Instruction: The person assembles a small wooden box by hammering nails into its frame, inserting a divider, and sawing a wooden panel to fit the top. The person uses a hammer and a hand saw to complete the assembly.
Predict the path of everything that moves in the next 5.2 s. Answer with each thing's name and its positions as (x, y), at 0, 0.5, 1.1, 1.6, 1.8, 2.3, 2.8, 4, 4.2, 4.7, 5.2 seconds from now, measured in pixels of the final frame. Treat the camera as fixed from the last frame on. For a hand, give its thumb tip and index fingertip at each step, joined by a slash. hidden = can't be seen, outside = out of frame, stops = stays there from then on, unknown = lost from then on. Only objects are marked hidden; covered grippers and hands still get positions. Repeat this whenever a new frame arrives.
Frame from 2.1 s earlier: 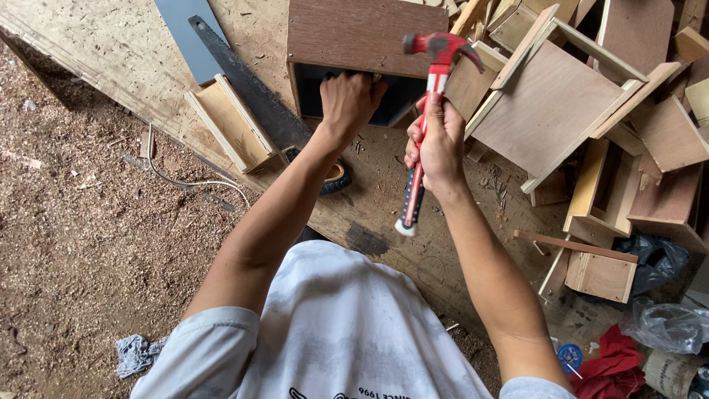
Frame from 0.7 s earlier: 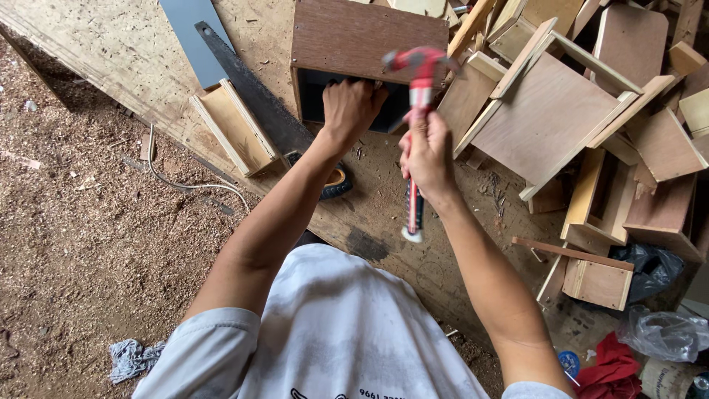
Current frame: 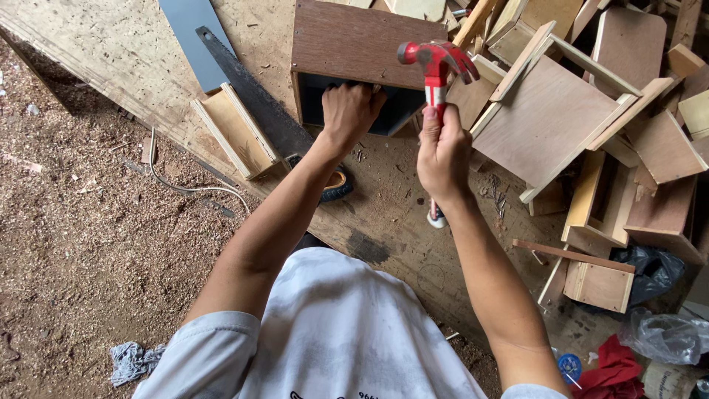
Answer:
red claw hammer: (436, 98) (448, 86) (433, 89) (439, 85) (434, 84) (437, 82) (431, 84) (437, 80) (420, 88) (437, 82) (413, 86)
right hand: (430, 109)/(421, 117) (439, 99)/(442, 106) (429, 101)/(432, 114) (436, 100)/(432, 114) (434, 101)/(432, 113) (431, 102)/(431, 116) (429, 101)/(435, 113) (434, 98)/(430, 108) (421, 106)/(421, 120) (433, 99)/(428, 109) (415, 107)/(415, 119)

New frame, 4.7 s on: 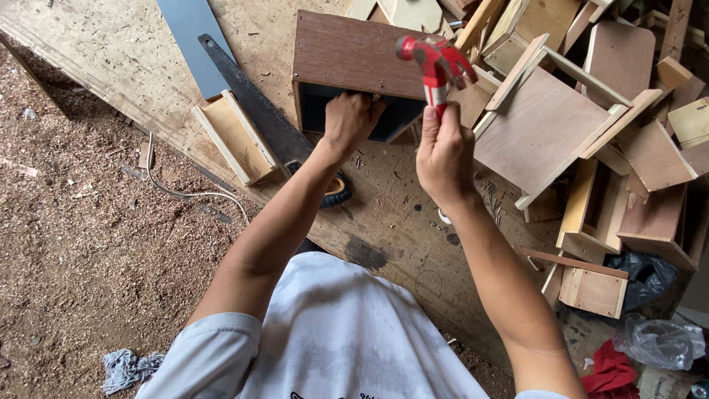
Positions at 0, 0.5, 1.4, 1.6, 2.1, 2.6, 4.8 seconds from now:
red claw hammer: (435, 91) (412, 94) (409, 101) (432, 92) (406, 98) (408, 106) (422, 221)
brown wooden box with divider: (364, 73) (363, 71) (364, 72) (363, 75) (363, 77) (368, 77) (370, 49)
left hand: (380, 100)/(366, 108) (379, 98)/(366, 107) (381, 101)/(366, 113) (379, 102)/(366, 112) (381, 103)/(371, 106) (382, 103)/(369, 112) outside
right hand: (432, 107)/(426, 116) (414, 114)/(413, 126) (411, 121)/(417, 136) (429, 104)/(426, 117) (406, 116)/(412, 130) (407, 123)/(415, 138) (414, 211)/(421, 219)

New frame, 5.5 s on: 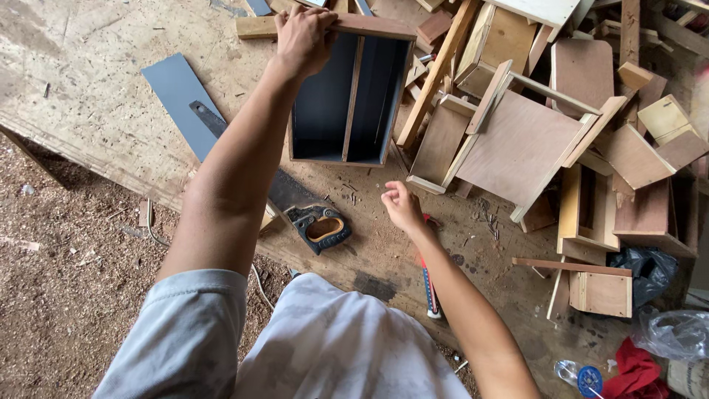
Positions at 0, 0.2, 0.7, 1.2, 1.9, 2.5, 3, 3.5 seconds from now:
brown wooden box with divider: (349, 91) (349, 99) (354, 133) (367, 148) (370, 154) stops
left hand: (334, 33)/(335, 17) (334, 51)/(335, 32) (325, 143)/(317, 76) (329, 151)/(335, 97) (462, 228)/(467, 218) (424, 255)/(424, 253) (416, 238)/(416, 233) (405, 233)/(404, 229)
right hand: (382, 195)/(386, 187) (381, 154)/(383, 152) (380, 147)/(385, 125) (417, 158)/(419, 144) (461, 255)/(461, 253) (440, 255)/(441, 257) (416, 239)/(412, 238) (405, 235)/(411, 235)

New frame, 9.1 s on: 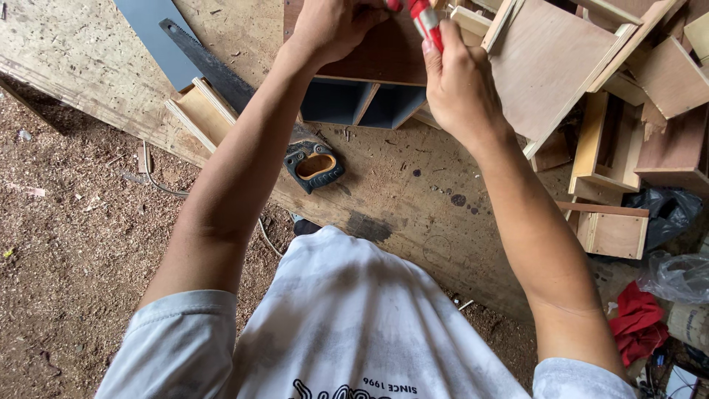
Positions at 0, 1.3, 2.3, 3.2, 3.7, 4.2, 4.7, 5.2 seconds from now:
red claw hammer: (428, 24) (426, 7) (430, 6) (430, 7) (434, 8) (426, 14) (425, 14) (429, 9)
left hand: (386, 13)/(385, 5) (373, 17)/(372, 8) (375, 12)/(375, 6) (366, 15)/(372, 5) (371, 16)/(375, 8) (376, 9)/(377, 4) (375, 15)/(375, 9) (375, 16)/(373, 11)

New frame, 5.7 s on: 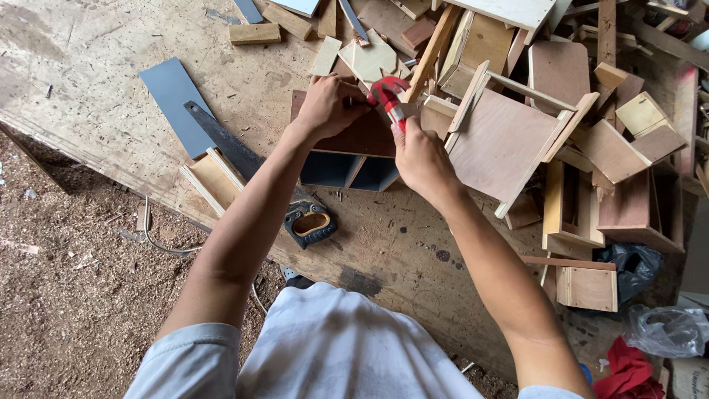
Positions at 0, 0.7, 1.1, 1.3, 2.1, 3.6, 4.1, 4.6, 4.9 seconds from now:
red claw hammer: (397, 113) (420, 94) (417, 88) (413, 100) (416, 88) (413, 98) (403, 113) (412, 99) (407, 109)
left hand: (366, 109)/(366, 106) (367, 132)/(366, 79) (365, 112)/(364, 99) (366, 107)/(366, 103) (361, 95)/(365, 91) stops
right hand: (400, 120)/(405, 133) (413, 106)/(411, 119) (414, 104)/(414, 109) (410, 108)/(416, 122) (414, 102)/(414, 112) (408, 113)/(410, 120) (403, 125)/(408, 131) (408, 116)/(410, 125) (404, 121)/(407, 130)

